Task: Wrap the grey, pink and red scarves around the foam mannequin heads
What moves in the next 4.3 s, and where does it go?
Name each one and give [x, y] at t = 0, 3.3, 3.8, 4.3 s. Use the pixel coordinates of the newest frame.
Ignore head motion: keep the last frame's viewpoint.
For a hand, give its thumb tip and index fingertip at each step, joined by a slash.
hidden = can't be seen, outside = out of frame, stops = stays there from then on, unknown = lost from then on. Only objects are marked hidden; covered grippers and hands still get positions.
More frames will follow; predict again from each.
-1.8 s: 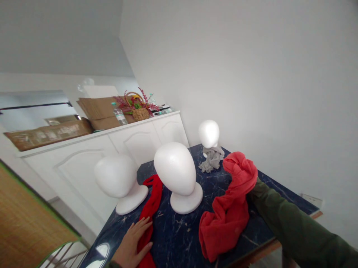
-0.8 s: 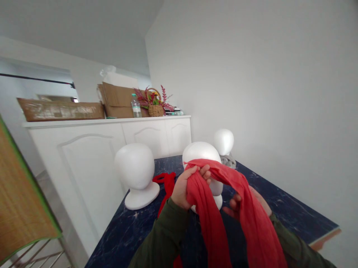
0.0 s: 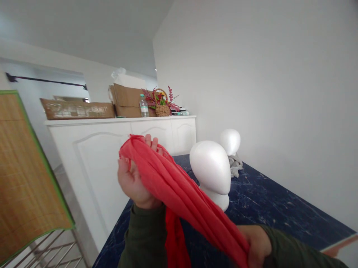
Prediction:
pink scarf: [182, 195] [210, 200] stops
left hand: [122, 158]/[144, 140] [206, 205]/[209, 192] unknown
right hand: outside/[239, 267] [215, 201]/[219, 197] [213, 208]/[212, 200] [216, 210]/[213, 193]

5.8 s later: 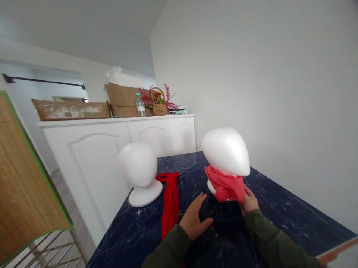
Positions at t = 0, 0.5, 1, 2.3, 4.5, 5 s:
pink scarf: [227, 185] [239, 177] [249, 172] [246, 174] stops
white foam mannequin head: [226, 159] [242, 155] [255, 153] [251, 154] stops
red scarf: [170, 207] [170, 207] [177, 193] [198, 208] [286, 250] [212, 127]
left hand: [210, 221]/[205, 196] [180, 202]/[172, 190] [175, 203]/[178, 195] [148, 187]/[121, 188] unknown

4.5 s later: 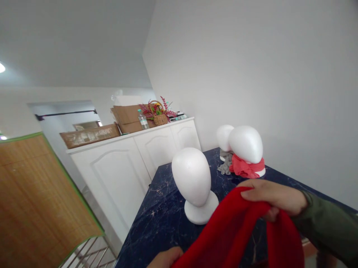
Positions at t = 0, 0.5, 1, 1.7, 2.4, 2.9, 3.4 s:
red scarf: [238, 220] [194, 134] [228, 205] [208, 221] [202, 219] [199, 219] [219, 215]
white foam mannequin head: [194, 183] [194, 183] [194, 183] [194, 183] [194, 183] [194, 183] [208, 174]
right hand: [241, 193]/[240, 204] [200, 129]/[200, 132] [212, 175]/[212, 177] [206, 206]/[208, 203] [200, 219]/[204, 220] [219, 205]/[219, 202] [230, 196]/[223, 186]

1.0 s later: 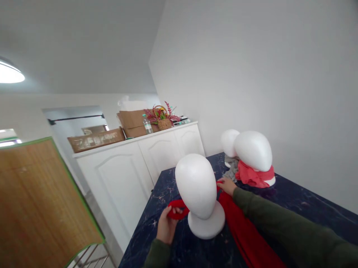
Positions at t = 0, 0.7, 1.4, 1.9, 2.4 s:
red scarf: [235, 217] [214, 236] [207, 234] [204, 232] [226, 230]
white foam mannequin head: [198, 193] [198, 193] [198, 193] [198, 193] [214, 183]
right hand: [217, 183]/[217, 185] [212, 218]/[214, 215] [205, 233]/[210, 235] [226, 218]/[225, 214] [238, 207]/[230, 196]

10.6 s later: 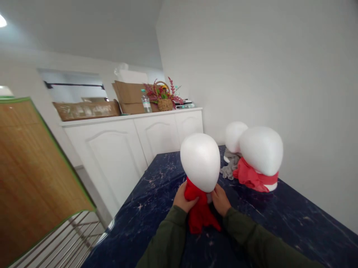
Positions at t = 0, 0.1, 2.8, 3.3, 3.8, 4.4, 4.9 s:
red scarf: [199, 208] [198, 207] [208, 257] [161, 240] [159, 201] [174, 221] [174, 221]
white foam mannequin head: [200, 167] [200, 167] [193, 168] [193, 168] [193, 168] [193, 167] [174, 163]
left hand: [196, 197]/[190, 180] [196, 197]/[189, 180] [217, 214]/[209, 217] [170, 210]/[172, 212] [164, 175]/[163, 172] [196, 195]/[189, 177] unknown

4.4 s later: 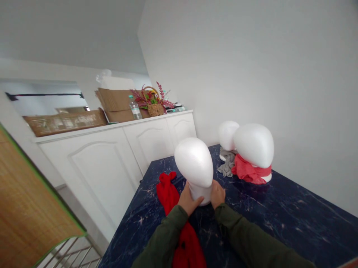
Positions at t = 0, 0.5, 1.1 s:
white foam mannequin head: [195, 169] [176, 168] [130, 174]
right hand: [215, 183]/[213, 181] [195, 196]/[192, 183] [190, 202]/[189, 192]

